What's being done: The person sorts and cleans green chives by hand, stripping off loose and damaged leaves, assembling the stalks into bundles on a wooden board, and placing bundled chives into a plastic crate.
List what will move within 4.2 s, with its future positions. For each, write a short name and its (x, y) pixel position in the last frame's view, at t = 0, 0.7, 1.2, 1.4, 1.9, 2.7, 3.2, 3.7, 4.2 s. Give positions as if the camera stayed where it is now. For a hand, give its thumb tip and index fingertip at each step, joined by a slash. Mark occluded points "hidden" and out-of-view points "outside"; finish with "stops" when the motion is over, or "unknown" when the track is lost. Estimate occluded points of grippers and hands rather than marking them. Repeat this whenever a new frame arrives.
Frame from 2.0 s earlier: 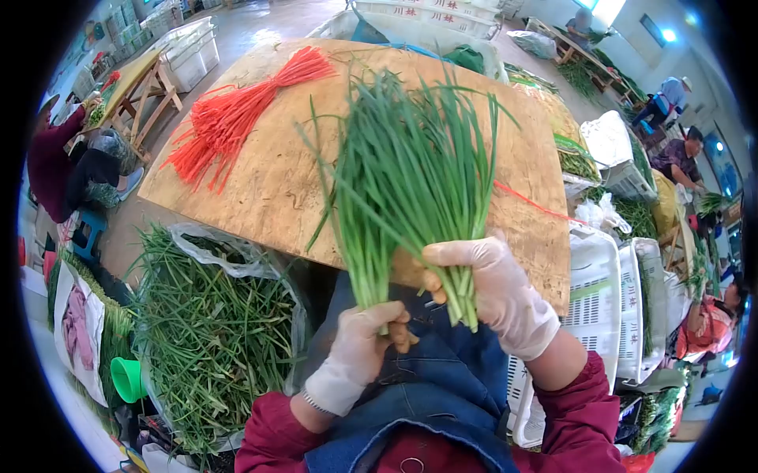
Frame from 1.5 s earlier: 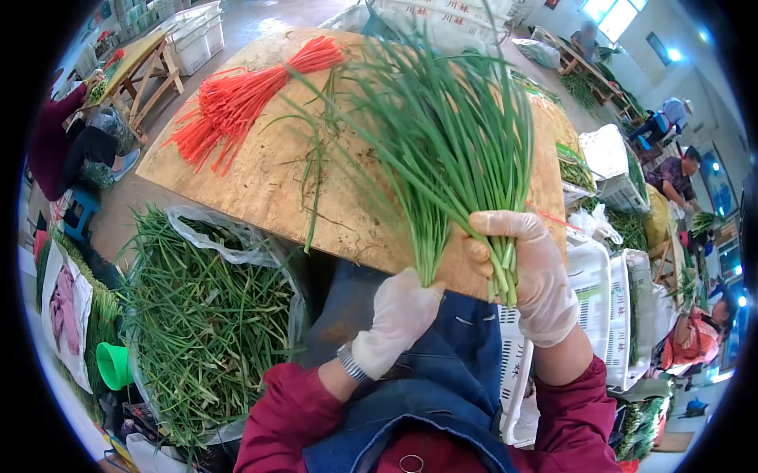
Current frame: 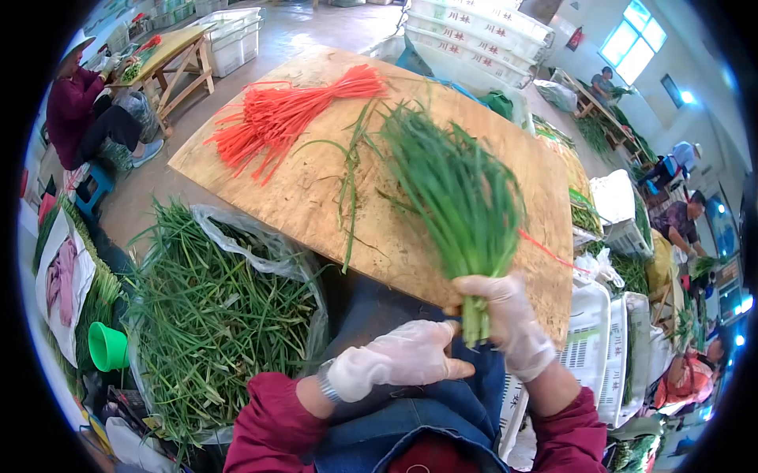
bunch of green chives: (459, 213) (336, 290) (509, 154) (463, 167) (375, 249) (366, 278) (362, 275) (562, 142) (570, 148)
left hand: (460, 356)/(447, 333) (407, 424)/(408, 403) (382, 412)/(386, 385) (358, 363)/(359, 343) (365, 283)/(371, 277) (360, 306)/(364, 296) (367, 314)/(369, 298) (543, 215)/(525, 161) (547, 209)/(544, 179)
right hand: (461, 280)/(461, 273) (419, 385)/(402, 348) (500, 332)/(479, 280) (451, 240)/(435, 232) (339, 356)/(331, 340) (406, 311)/(398, 301) (387, 288)/(371, 285) (566, 177)/(555, 146) (558, 184)/(553, 165)

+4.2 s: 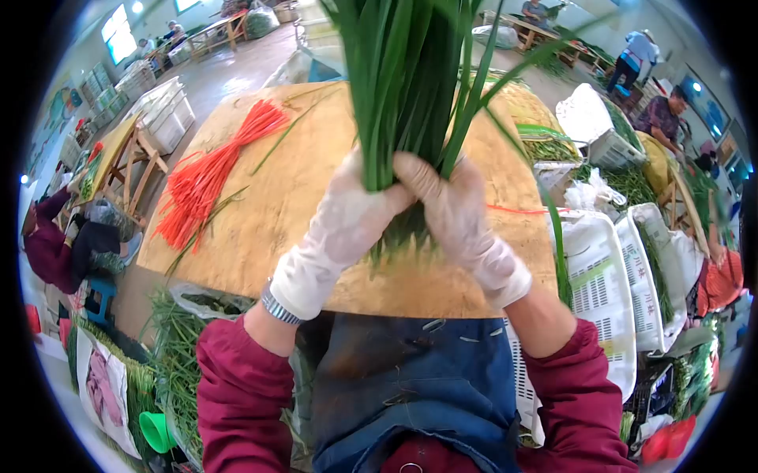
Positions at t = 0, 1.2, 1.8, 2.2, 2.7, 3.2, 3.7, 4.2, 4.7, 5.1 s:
bunch of green chives: (412, 101) (498, 185) (485, 183) (484, 182) (485, 174) (481, 174) (479, 170) (484, 177) (484, 171) (484, 171)
clear plastic bag of chive scraps: (184, 355) (184, 355) (184, 355) (184, 355) (184, 355) (184, 355) (184, 355) (184, 355) (184, 355) (224, 378)
left hand: (414, 187)/(406, 152) (503, 158)/(498, 176) (475, 258)/(473, 248) (315, 335)/(304, 329) (464, 180)/(464, 170) (261, 170)/(258, 165) (184, 375)/(183, 374) (167, 334)/(168, 328) (213, 401)/(186, 389) (248, 393)/(208, 367)
right hand: (398, 158)/(402, 131) (494, 173)/(506, 160) (478, 195)/(510, 165) (479, 195)/(511, 165) (479, 194)/(512, 164) (470, 195)/(504, 167) (471, 191)/(497, 168) (499, 172)/(513, 159) (291, 382)/(277, 371) (302, 390)/(298, 391)

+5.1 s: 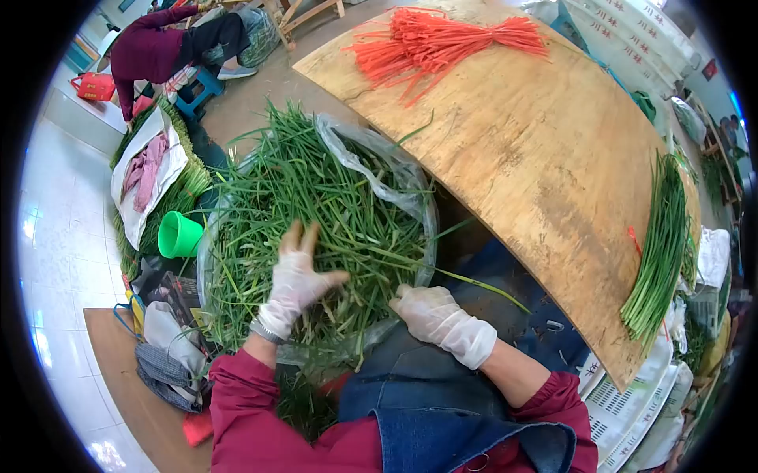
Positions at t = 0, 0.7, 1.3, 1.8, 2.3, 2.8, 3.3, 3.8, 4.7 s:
clear plastic bag of chive scraps: (320, 242) (349, 215) (356, 200) (328, 218) (329, 183) (336, 169) (328, 210) (333, 218) (320, 187)
left hand: (345, 278)/(313, 222) (388, 278)/(383, 274) (409, 273)/(405, 265) (402, 232)/(395, 209) (386, 207)/(382, 204) (384, 204)/(379, 200) (397, 180)/(395, 178) (281, 135)/(285, 121) (324, 154)/(316, 138)
right hand: (410, 312)/(403, 309) (398, 313)/(397, 314) (411, 260)/(416, 243) (411, 213)/(415, 205) (423, 211)/(421, 201) (426, 226)/(430, 215) (439, 224)/(441, 203) (440, 212)/(444, 196) (429, 213)/(436, 204)

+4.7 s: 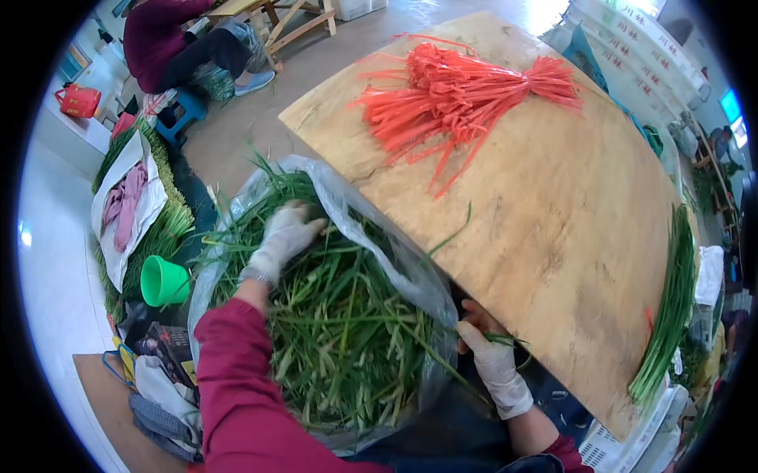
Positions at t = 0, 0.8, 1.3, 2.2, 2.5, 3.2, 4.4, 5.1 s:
bunch of untrimmed green chives: hidden hidden hidden hidden hidden hidden (583, 380) (599, 430)
clear plastic bag of chive scraps: (329, 305) (313, 308) (320, 322) (419, 326) hidden hidden hidden hidden
left hand: (322, 227)/(310, 204) (243, 412)/(230, 413) (255, 415)/(236, 393) (550, 416)/(553, 405) (594, 467)/(597, 465) (606, 441)/(611, 437) (604, 422)/(619, 412) (598, 444)/(612, 439)
right hand: (458, 326)/(462, 307) (368, 405)/(368, 367) (450, 430)/(450, 411) (608, 458)/(609, 449) outside (600, 379)/(601, 378) (590, 350)/(589, 353) (613, 417)/(617, 417)

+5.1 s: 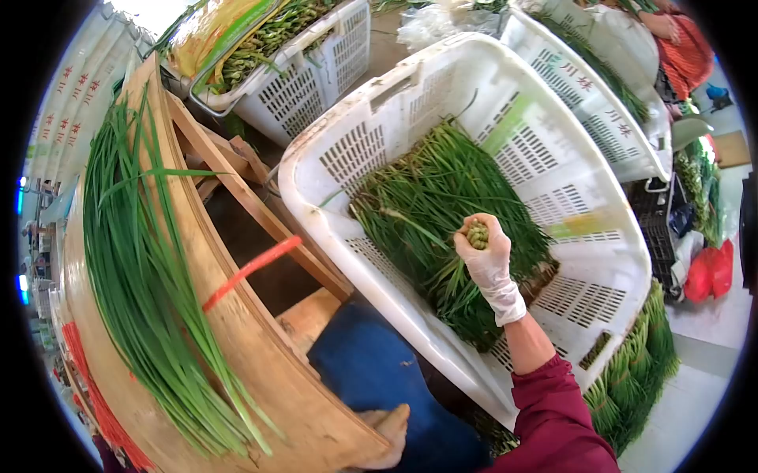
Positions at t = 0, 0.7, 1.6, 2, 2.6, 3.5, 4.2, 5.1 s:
bunch of untrimmed green chives: (464, 284) hidden outside outside outside outside hidden hidden

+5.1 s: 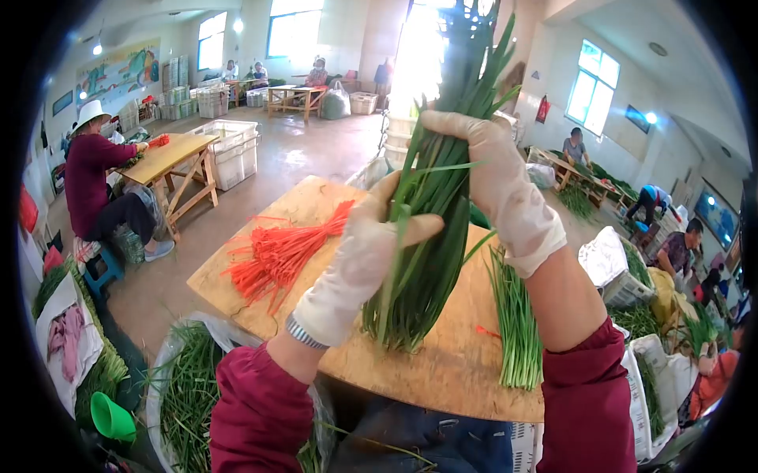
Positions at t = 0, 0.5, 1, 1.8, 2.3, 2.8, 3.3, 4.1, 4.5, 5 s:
bunch of untrimmed green chives: (436, 195) (421, 211) (416, 203) (425, 206) (443, 221) (421, 237) (394, 279) (382, 293) (380, 295) (387, 298)
left hand: (436, 220)/(427, 176) (390, 207)/(395, 193) (393, 191)/(405, 191) (406, 167)/(410, 166) (291, 336)/(297, 339) (391, 340)/(378, 311) (315, 395)/(319, 382) (332, 390)/(322, 375) (327, 383)/(325, 376) (333, 393)/(335, 394)
right hand: (435, 112)/(428, 121) (425, 117)/(415, 125) (412, 101)/(398, 110) (390, 116)/(396, 120) (468, 112)/(462, 98) (437, 127)/(440, 131) (458, 121)/(450, 126) (449, 165)/(443, 167) (445, 166)/(447, 169) (453, 174)/(443, 182)

